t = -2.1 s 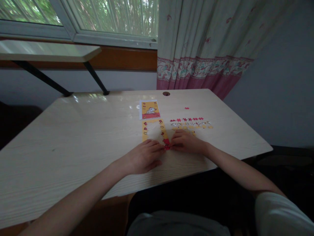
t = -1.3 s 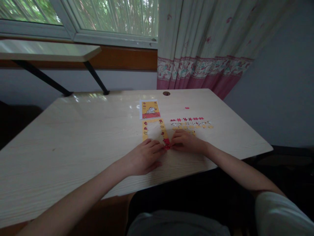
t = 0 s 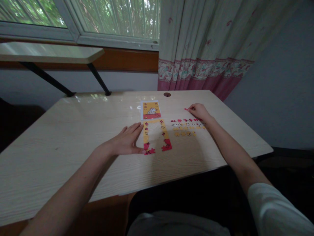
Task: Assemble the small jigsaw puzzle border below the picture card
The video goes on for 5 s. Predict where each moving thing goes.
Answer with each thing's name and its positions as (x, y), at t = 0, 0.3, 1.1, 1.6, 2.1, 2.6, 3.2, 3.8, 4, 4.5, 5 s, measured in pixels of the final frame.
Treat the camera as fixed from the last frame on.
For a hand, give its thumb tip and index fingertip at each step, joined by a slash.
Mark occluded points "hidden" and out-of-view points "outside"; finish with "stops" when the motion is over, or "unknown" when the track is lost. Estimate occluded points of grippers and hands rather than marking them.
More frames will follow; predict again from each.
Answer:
red puzzle piece: (186, 109) (185, 109) (167, 126) (157, 150) stops
left hand: (145, 152)/(144, 125) (146, 152)/(144, 126) (146, 152)/(144, 125) (146, 153)/(144, 126) (146, 153)/(144, 126) (149, 152)/(151, 136) (156, 152)/(154, 152) (156, 151)/(155, 151) (156, 151)/(156, 151) (153, 156)/(156, 152) (153, 160)/(157, 154)
right hand: (188, 110)/(188, 111) (187, 110)/(187, 110) (168, 128)/(169, 127) (160, 150)/(158, 150) (158, 151)/(158, 152) (165, 149)/(165, 148) (166, 150)/(166, 149) (165, 150)/(167, 149) (164, 151)/(167, 150) (164, 151)/(167, 150) (164, 152)/(164, 149)

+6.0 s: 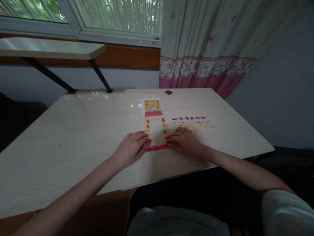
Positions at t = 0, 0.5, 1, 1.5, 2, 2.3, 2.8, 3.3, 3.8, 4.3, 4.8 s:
left hand: (148, 146)/(150, 142) (152, 132)/(153, 123) (154, 131)/(154, 121) (149, 136)/(149, 123) (153, 145)/(150, 125) (156, 146)/(148, 125) (156, 144)/(149, 125) (156, 133)/(154, 121) (149, 134)/(147, 117) (148, 145)/(148, 122) (148, 145)/(148, 122)
right hand: (169, 145)/(167, 143) (163, 129)/(161, 119) (159, 132)/(157, 120) (165, 134)/(162, 122) (164, 145)/(163, 126) (159, 146)/(162, 126) (160, 141)/(162, 124) (159, 130)/(155, 120) (168, 129)/(165, 116) (169, 139)/(164, 121) (169, 139)/(164, 122)

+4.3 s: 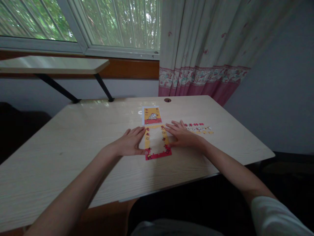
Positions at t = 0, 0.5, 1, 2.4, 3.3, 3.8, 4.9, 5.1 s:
left hand: (148, 153)/(147, 129) (148, 152)/(148, 129) (148, 152)/(147, 129) (147, 146)/(147, 130) stops
right hand: (168, 147)/(163, 128) (168, 146)/(163, 129) (168, 145)/(163, 129) (211, 129)/(214, 130) (197, 141)/(194, 136) (197, 141)/(195, 137) (184, 135)/(183, 133) (184, 135)/(184, 133)

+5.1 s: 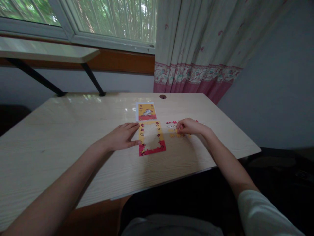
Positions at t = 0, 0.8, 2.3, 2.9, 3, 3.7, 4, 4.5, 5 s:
yellow puzzle piece: hidden hidden (176, 131) (174, 128) (172, 126) (149, 124) stops
right hand: (178, 132)/(178, 131) (179, 132)/(178, 130) (179, 132)/(178, 129) (176, 129)/(175, 127) (174, 127)/(174, 125) (149, 124)/(149, 122) (148, 125)/(148, 123) (147, 124)/(147, 124) (150, 122)/(149, 122)

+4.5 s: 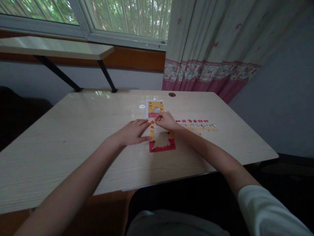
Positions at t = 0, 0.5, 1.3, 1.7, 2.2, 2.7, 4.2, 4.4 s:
left hand: (151, 139)/(151, 124) (151, 138)/(151, 124) (155, 132)/(154, 126) (150, 129)/(151, 122) (149, 128)/(148, 123) (153, 130)/(153, 124) stops
right hand: (156, 122)/(156, 121) (159, 119)/(158, 119) (160, 126)/(158, 124) (159, 126)/(157, 123) (156, 126)/(155, 121) (166, 119)/(163, 117) (184, 137)/(182, 133) (184, 137)/(182, 133)

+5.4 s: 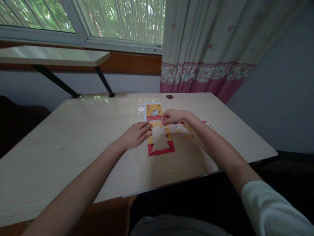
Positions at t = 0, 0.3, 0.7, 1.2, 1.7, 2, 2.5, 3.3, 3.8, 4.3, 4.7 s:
yellow puzzle piece: hidden hidden (180, 131) (179, 131) (177, 129) (174, 126) (159, 123) stops
right hand: (164, 125)/(166, 125) (178, 135)/(179, 136) (182, 132)/(182, 131) (182, 133)/(180, 131) (181, 133)/(180, 132) (176, 127)/(177, 125) (161, 124)/(160, 124) (161, 124)/(159, 125) (162, 123)/(159, 124) (162, 126)/(161, 127) (165, 125)/(161, 127)

